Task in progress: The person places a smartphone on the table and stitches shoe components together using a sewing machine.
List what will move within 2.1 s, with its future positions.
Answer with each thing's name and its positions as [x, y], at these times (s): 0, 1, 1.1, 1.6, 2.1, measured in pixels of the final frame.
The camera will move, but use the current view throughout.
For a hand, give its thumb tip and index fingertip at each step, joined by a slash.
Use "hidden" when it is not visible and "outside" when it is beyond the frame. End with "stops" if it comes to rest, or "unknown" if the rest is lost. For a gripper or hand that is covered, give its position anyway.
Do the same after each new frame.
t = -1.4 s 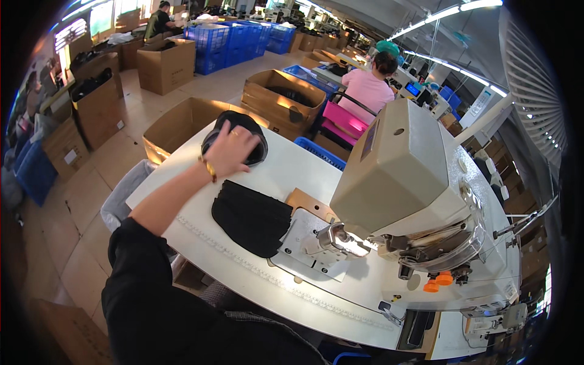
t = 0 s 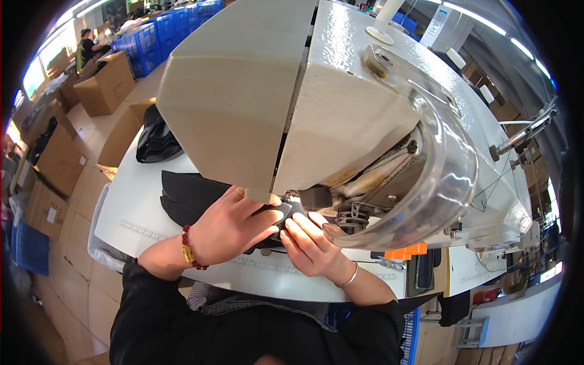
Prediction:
black and gray mesh shoe piece: [281, 222] [295, 228] [295, 228] [271, 231] [260, 230]
left hand: [270, 230]/[273, 216] [270, 235]/[273, 219] [272, 235]/[275, 219] [258, 216]/[274, 198] [257, 207]/[239, 207]
right hand: [289, 238]/[285, 236] [354, 224]/[327, 220] [352, 220]/[330, 213] [284, 252]/[285, 231] [282, 235]/[282, 224]

